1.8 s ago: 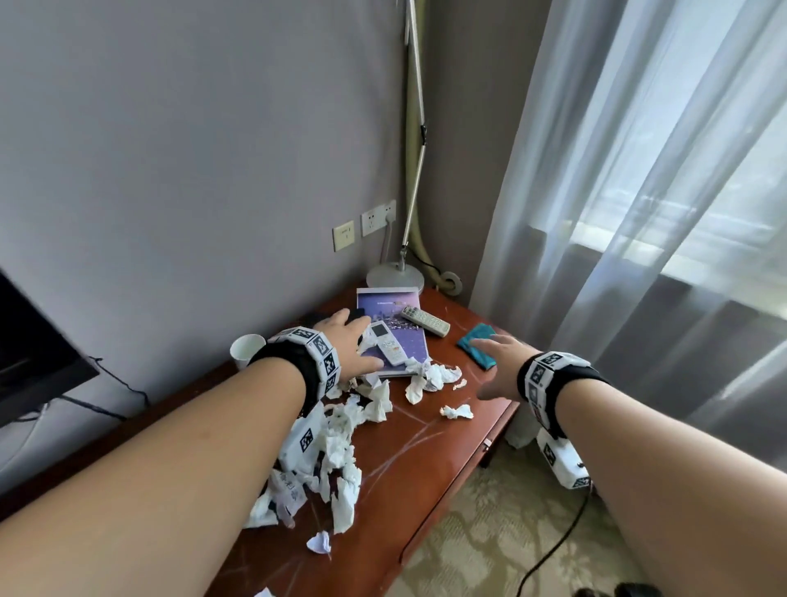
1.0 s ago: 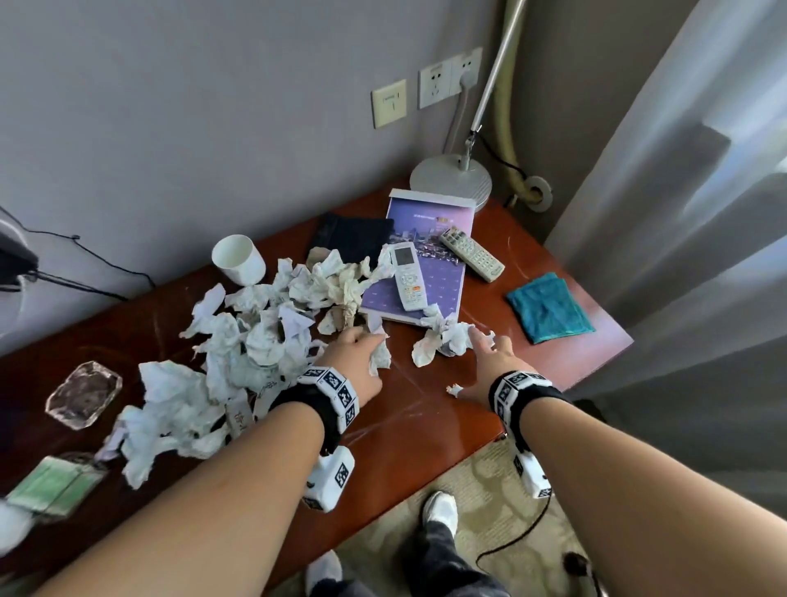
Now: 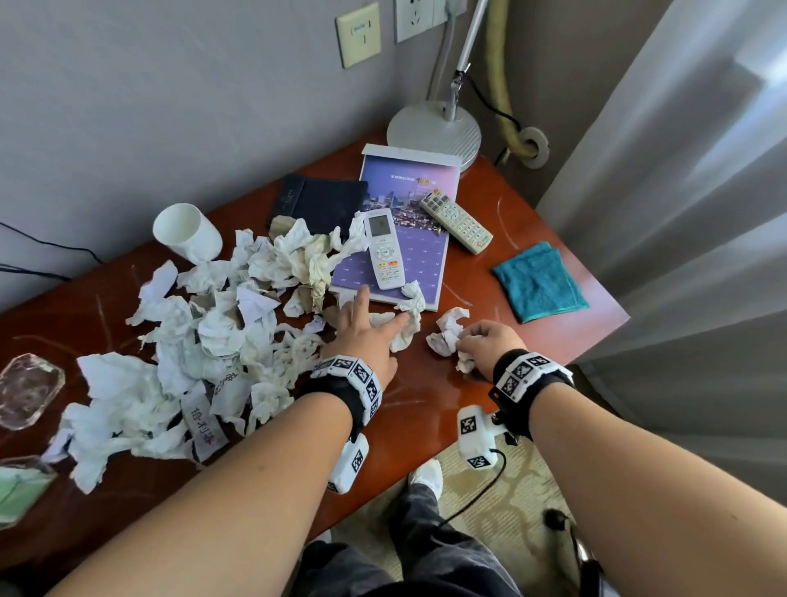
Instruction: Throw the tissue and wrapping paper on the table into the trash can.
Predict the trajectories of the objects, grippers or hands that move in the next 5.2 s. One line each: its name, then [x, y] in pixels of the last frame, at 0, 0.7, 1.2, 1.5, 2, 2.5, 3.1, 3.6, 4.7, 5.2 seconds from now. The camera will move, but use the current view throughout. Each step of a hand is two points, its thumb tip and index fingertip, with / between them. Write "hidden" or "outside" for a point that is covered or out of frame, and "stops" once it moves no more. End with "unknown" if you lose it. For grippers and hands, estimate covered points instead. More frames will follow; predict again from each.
crumpled white tissue wad: [449, 334] [425, 348] [413, 346] [404, 343] [386, 348] [369, 346] [329, 251] [259, 295] [174, 275] [39, 402]
small white tissue and paper wad: [391, 326] [361, 335] [350, 324] [362, 324] [351, 334] [292, 327] [169, 246] [30, 262] outside outside
left hand: [385, 354]/[407, 311] [346, 350]/[356, 337] [334, 348]/[339, 298] [370, 351]/[361, 313] [340, 345]/[337, 331] [285, 334]/[284, 310] [153, 261]/[152, 228] [0, 287]/[1, 247] outside outside
right hand: [459, 346]/[459, 343] [443, 314]/[432, 310] [415, 323]/[416, 295] [420, 370]/[397, 298] [406, 361]/[378, 334] [384, 343]/[375, 330] [349, 256]/[351, 243] [283, 312]/[292, 294] [213, 308]/[208, 296] [74, 433]/[85, 392]

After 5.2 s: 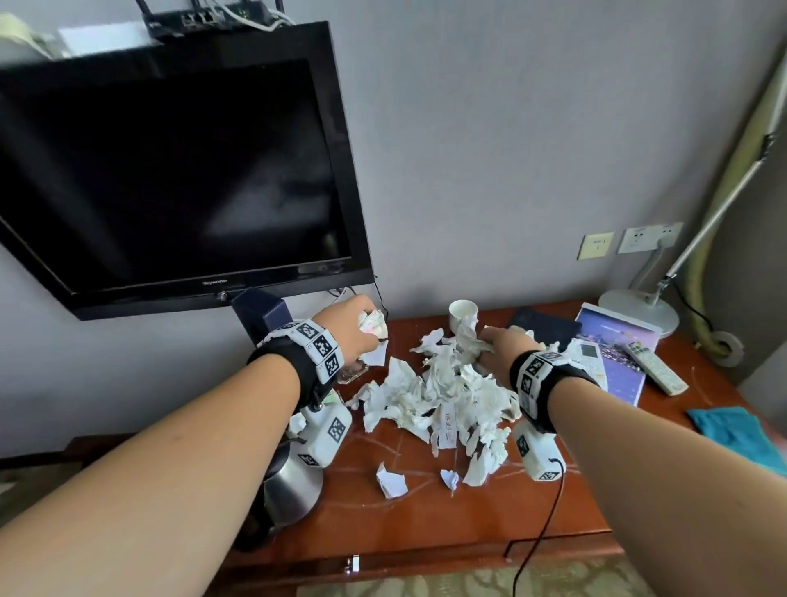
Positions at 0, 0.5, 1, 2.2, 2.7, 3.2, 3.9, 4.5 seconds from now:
crumpled white tissue wad: [470, 338] [354, 419] [175, 590] outside outside outside hidden hidden
small white tissue and paper wad: [374, 329] [200, 430] outside outside outside outside hidden hidden
left hand: [369, 338]/[374, 318] [212, 432]/[224, 405] outside outside outside outside [75, 507]/[92, 419] [358, 488]/[353, 409]
right hand: [483, 354]/[480, 344] [361, 445]/[368, 435] outside outside outside outside [164, 515]/[218, 436] [515, 511]/[536, 441]

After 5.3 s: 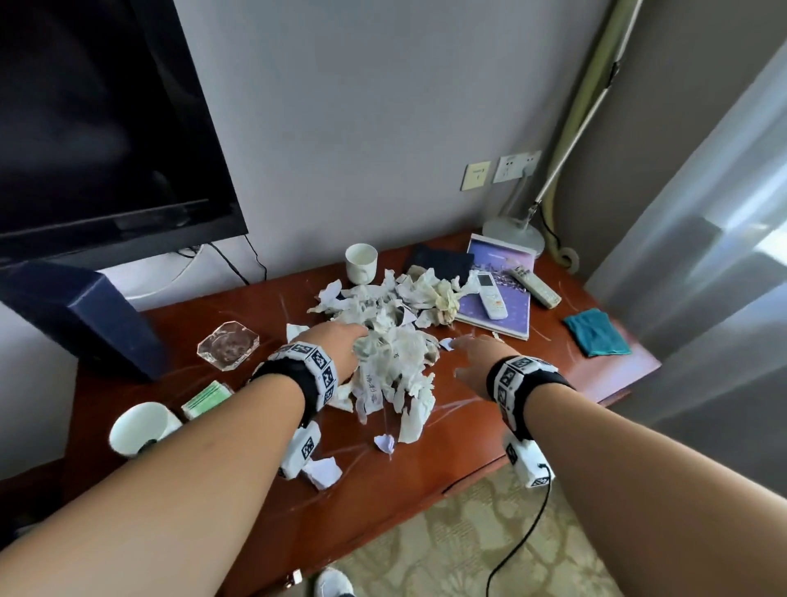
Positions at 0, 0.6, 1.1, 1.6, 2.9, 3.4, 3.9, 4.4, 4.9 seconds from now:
long torn white tissue: [412, 351] [412, 351] [406, 345] [367, 298] [415, 344] [418, 341] [420, 245] [458, 276] [450, 199]
white tissue with printed wrapper: [369, 388] [369, 388] [369, 388] [369, 388] [381, 385] [360, 359] [333, 350] [398, 379] [373, 267]
left hand: [348, 349]/[368, 327] [377, 338]/[387, 341] [371, 348]/[384, 350] [376, 255]/[379, 249] [365, 394]/[376, 366] [344, 362]/[351, 353] [318, 351]/[329, 340] [384, 378]/[403, 370] [363, 273]/[369, 269]
right hand: [461, 368]/[450, 339] [469, 357]/[466, 347] [428, 342]/[418, 340] [378, 309]/[371, 280] [424, 356]/[435, 344] [443, 331]/[444, 326] [430, 228]/[420, 228] [464, 265]/[462, 262] [448, 180]/[456, 178]

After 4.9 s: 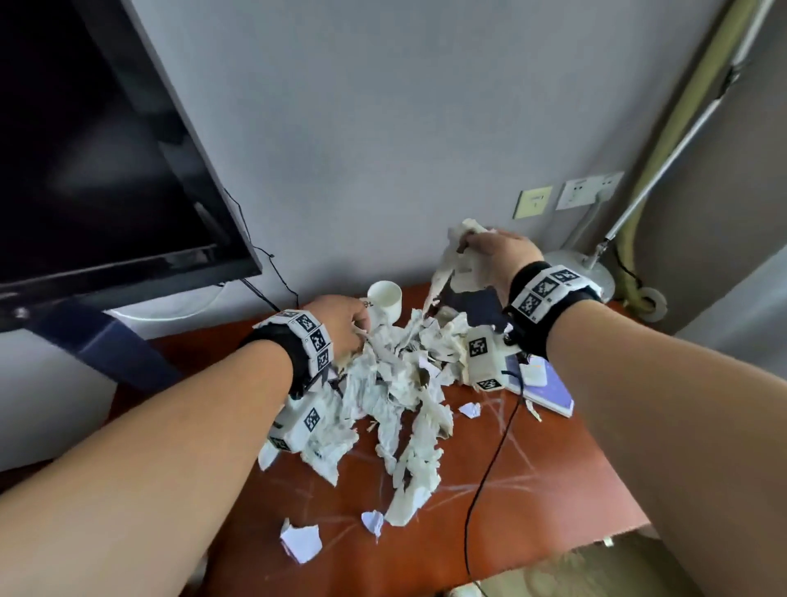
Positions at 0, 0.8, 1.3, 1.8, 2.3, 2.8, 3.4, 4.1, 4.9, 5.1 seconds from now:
long torn white tissue: [464, 261] [356, 279] [127, 596] outside outside outside outside outside outside outside
white tissue with printed wrapper: [365, 335] [117, 382] outside hidden hidden outside outside outside outside outside
left hand: [357, 338]/[364, 334] [172, 345]/[186, 328] outside outside outside outside outside outside outside outside
right hand: [460, 241]/[470, 239] [341, 229]/[369, 225] [97, 534]/[132, 541] outside outside outside outside outside outside outside

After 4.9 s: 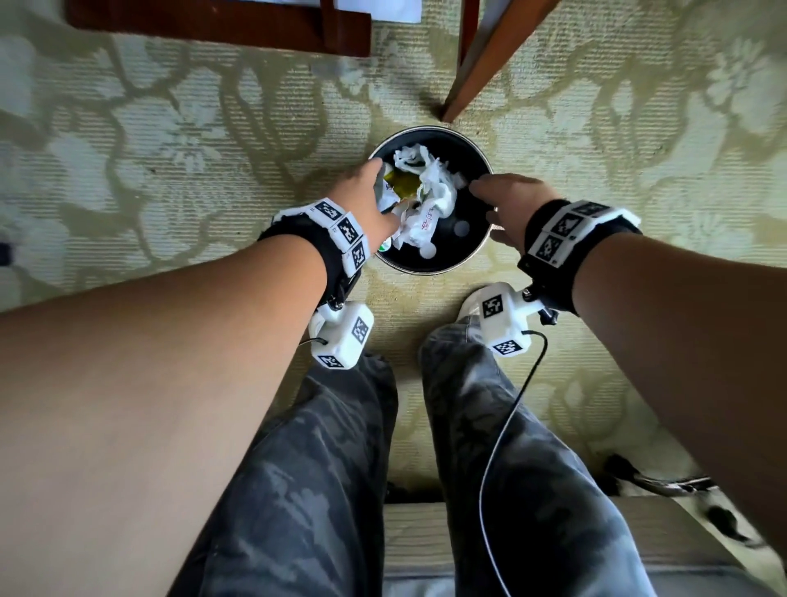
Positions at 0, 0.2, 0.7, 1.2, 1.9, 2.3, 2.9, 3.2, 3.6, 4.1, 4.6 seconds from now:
left hand: [397, 214]/[376, 161] [403, 196]/[382, 137] unknown
right hand: [473, 187]/[477, 186] [499, 183]/[506, 186] unknown

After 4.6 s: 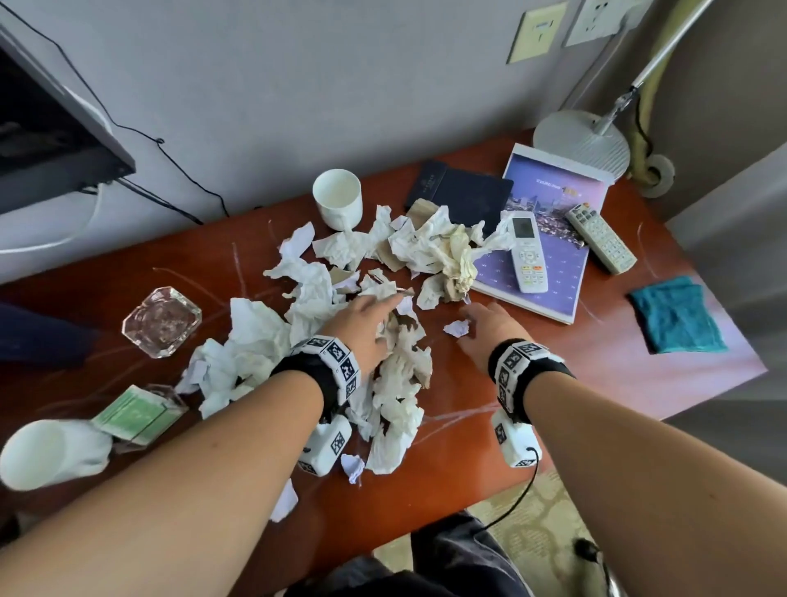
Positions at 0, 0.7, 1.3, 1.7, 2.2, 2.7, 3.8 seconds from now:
crumpled white tissue with brown scrap: [315, 293] [315, 293] [315, 277] [328, 287] [344, 267] [341, 275] [340, 294]
yellowish crumpled tissue: [455, 261] [455, 261] [455, 261] [461, 254] [455, 256] [450, 243] [456, 269]
large crumpled white tissue: [403, 345] [377, 323] [421, 327] [427, 330] stops
left hand: [379, 335]/[398, 291] [355, 359]/[354, 326] [347, 308]/[351, 270] [342, 323]/[359, 291] [340, 276]/[327, 252] [345, 259]/[332, 256] [372, 308]/[344, 295]
right hand: [467, 339]/[459, 316] [386, 327]/[392, 298] [455, 303]/[453, 307] [471, 282]/[475, 296] [469, 213]/[472, 227] [449, 281]/[450, 253] [455, 255]/[451, 265]

